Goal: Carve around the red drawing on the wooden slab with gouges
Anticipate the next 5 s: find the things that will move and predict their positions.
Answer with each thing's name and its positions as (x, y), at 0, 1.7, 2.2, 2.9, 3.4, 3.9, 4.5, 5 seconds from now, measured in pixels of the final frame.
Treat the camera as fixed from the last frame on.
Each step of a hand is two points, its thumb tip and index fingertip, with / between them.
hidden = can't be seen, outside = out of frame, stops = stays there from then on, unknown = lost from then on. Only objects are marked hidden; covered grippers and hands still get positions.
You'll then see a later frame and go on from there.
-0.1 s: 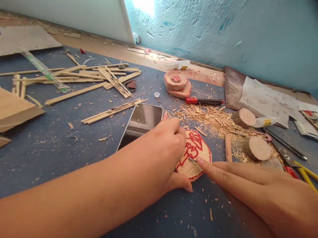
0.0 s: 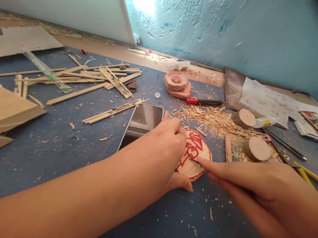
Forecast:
small metal carving gouge: (198, 163) hidden hidden (210, 167) (203, 166) (205, 170) (203, 169) hidden
left hand: (186, 188)/(178, 154) (189, 178)/(182, 164) (188, 178)/(183, 163) (192, 186)/(181, 150) (190, 187)/(182, 150) (192, 187)/(184, 148) (193, 188)/(183, 152) (192, 186)/(183, 150)

